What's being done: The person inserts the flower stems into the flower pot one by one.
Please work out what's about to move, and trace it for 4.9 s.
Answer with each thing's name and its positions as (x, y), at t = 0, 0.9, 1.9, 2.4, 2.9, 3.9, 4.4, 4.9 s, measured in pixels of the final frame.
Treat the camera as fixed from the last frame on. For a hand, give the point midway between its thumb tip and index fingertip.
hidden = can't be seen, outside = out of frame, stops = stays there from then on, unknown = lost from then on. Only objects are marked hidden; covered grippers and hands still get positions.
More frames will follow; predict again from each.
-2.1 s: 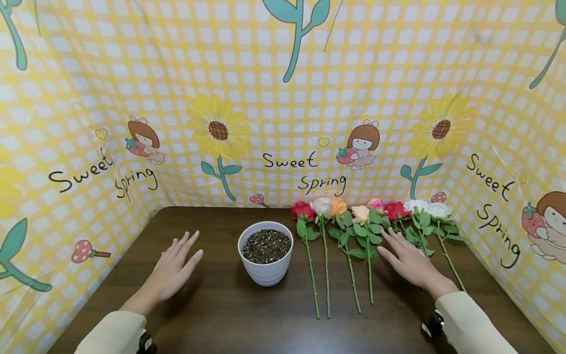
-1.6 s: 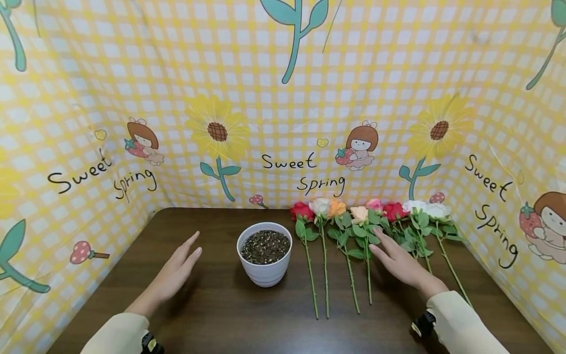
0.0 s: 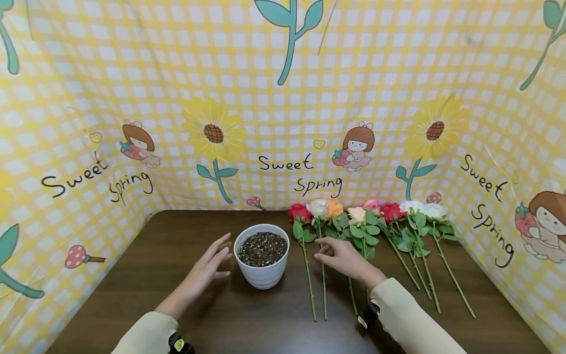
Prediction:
red artificial rose: (304, 246) (304, 246) (302, 245) (303, 229) (302, 206) (292, 168) (276, 166) (254, 175)
right hand: (305, 247) (293, 252) (294, 257) (295, 244) (294, 227) (279, 195) (260, 189) (242, 196)

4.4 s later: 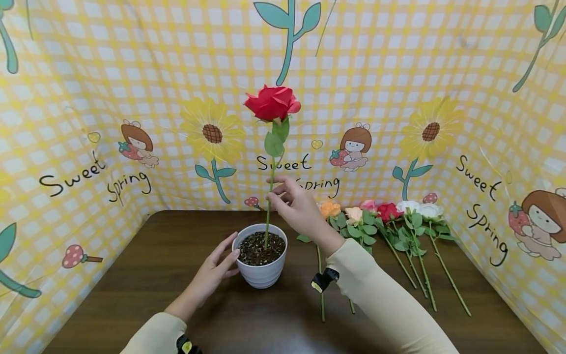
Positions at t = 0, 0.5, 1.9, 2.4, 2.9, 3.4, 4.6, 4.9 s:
red artificial rose: (274, 165) (253, 175) (245, 184) (241, 188) (242, 189) (241, 193) stops
right hand: (258, 189) (240, 195) (235, 209) (231, 213) (231, 214) (230, 217) (230, 223) (233, 226)

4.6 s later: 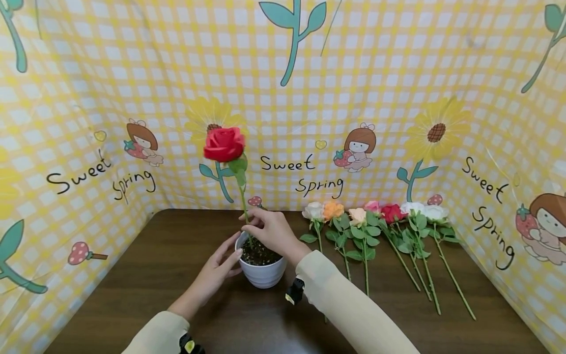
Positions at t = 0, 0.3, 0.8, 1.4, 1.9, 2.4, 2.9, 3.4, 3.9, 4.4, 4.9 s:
right hand: (233, 223) (236, 225) (240, 227) (238, 228) (238, 228) (239, 228) (253, 227) (274, 227) (291, 236) (304, 251) (311, 256)

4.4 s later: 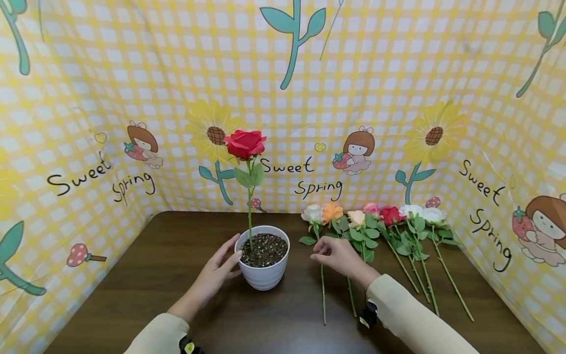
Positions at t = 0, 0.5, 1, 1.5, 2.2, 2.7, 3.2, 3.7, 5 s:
pale pink artificial rose: (318, 241) (318, 241) (318, 241) (319, 245) (314, 242) (314, 233) (314, 218) (314, 206) (307, 172)
right hand: (304, 253) (310, 258) (307, 262) (308, 264) (305, 261) (304, 251) (304, 240) (303, 227) (289, 202)

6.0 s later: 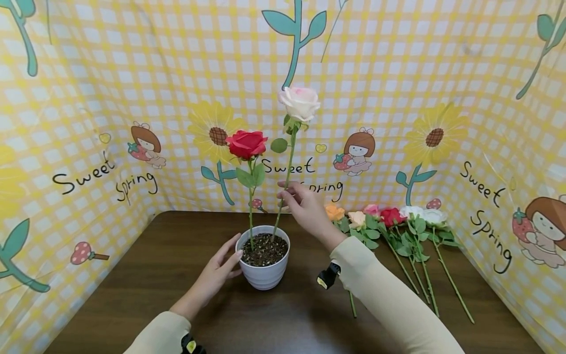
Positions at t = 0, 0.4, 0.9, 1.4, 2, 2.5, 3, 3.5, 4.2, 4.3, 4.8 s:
pale pink artificial rose: (290, 160) (278, 170) (267, 175) (261, 179) (258, 185) stops
right hand: (271, 189) (260, 193) (252, 197) (248, 201) (248, 210) (250, 213) (249, 216) (247, 217) stops

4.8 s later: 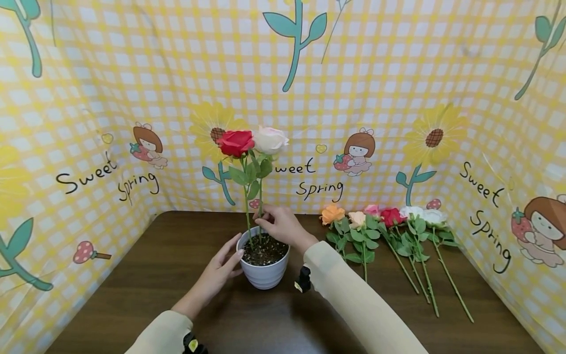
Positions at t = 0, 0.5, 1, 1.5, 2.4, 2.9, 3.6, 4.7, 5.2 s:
right hand: (247, 219) (244, 220) (246, 219) (250, 216) (276, 222) (296, 228) (320, 246) (332, 259) (331, 265)

